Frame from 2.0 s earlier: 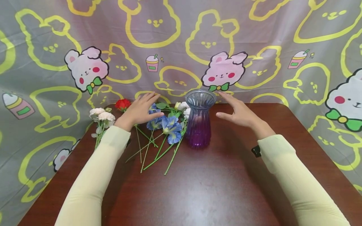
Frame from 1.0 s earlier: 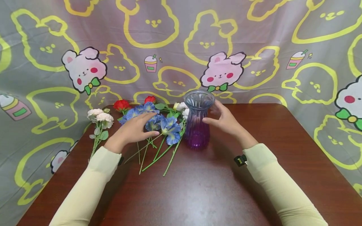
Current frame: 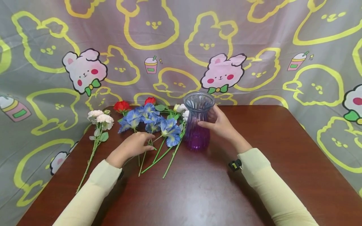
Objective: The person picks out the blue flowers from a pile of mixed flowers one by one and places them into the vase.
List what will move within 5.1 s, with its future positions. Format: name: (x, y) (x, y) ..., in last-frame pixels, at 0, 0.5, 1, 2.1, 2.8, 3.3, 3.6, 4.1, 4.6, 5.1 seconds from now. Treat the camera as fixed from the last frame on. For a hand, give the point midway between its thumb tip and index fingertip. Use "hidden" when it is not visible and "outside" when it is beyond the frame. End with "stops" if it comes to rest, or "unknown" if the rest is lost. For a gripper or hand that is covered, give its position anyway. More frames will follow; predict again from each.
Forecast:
blue artificial flower: (169, 132) (169, 132) (170, 132) (166, 123) (164, 100) (162, 86) (164, 80) (175, 72) (196, 74) (200, 75)
left hand: (154, 144) (152, 144) (151, 146) (151, 141) (159, 121) (163, 112) (166, 108) (178, 105) (195, 108) (201, 111)
right hand: (201, 111) (200, 112) (200, 112) (200, 112) (200, 112) (200, 112) (203, 109) (213, 99) (200, 96) (198, 96)

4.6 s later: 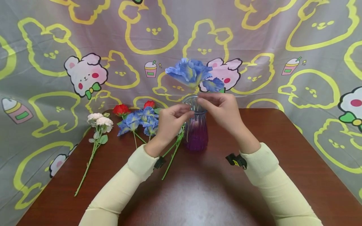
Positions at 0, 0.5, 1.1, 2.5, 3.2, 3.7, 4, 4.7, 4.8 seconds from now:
blue artificial flower: (193, 77) (198, 78) (200, 78) (230, 50) (218, 54) (202, 69) (197, 73) (185, 87) (185, 88)
left hand: (193, 110) (199, 112) (199, 114) (192, 118) (193, 121) stops
right hand: (198, 98) (196, 98) (198, 95) (222, 70) (215, 63) (201, 79) (197, 86) (191, 99) (190, 100)

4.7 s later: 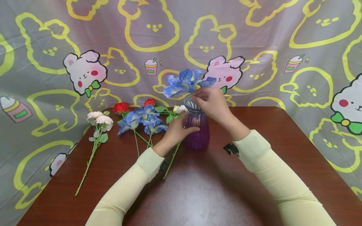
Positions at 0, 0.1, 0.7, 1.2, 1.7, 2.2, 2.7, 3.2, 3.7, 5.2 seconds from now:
blue artificial flower: (187, 86) (187, 87) (183, 95) (183, 98) (184, 96) (189, 96) (191, 99) (193, 99) stops
right hand: (193, 97) (192, 98) (192, 104) (194, 104) (193, 102) (197, 102) (202, 101) (206, 98) (210, 99) (200, 113)

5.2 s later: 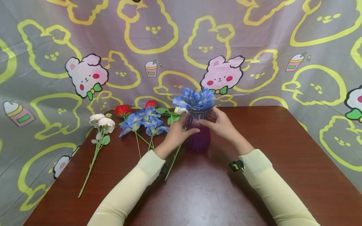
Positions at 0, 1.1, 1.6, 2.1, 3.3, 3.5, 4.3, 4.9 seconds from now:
blue artificial flower: (155, 128) (155, 128) (155, 128) (155, 128) (155, 128) (155, 128) (153, 124) (154, 115)
left hand: (195, 121) (195, 120) (173, 117) (155, 132) (148, 155) (148, 155) (146, 152) (151, 144)

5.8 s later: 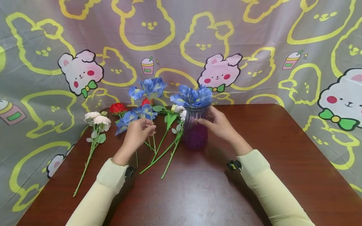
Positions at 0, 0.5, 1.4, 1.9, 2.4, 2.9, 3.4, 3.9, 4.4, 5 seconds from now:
blue artificial flower: (148, 92) (149, 80) (196, 82) (212, 89) (215, 91) (218, 91) (218, 90) (227, 86) (239, 80) (259, 70)
left hand: (154, 126) (159, 119) (193, 123) (203, 128) (206, 130) (207, 130) (206, 129) (191, 124) (189, 119) (193, 119)
right hand: (199, 112) (214, 101) (212, 104) (207, 111) (207, 113) (209, 114) (209, 112) (216, 108) (226, 101) (240, 88)

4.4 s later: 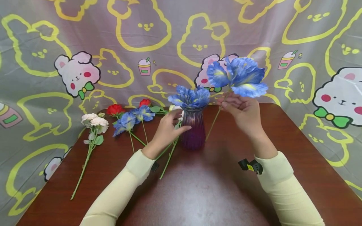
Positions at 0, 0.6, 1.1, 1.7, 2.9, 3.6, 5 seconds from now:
blue artificial flower: (235, 80) (254, 70) (273, 60) (299, 45) (237, 58) (221, 68) (206, 78)
right hand: (222, 101) (236, 88) (248, 78) (263, 61) (219, 74) (207, 82) (200, 91)

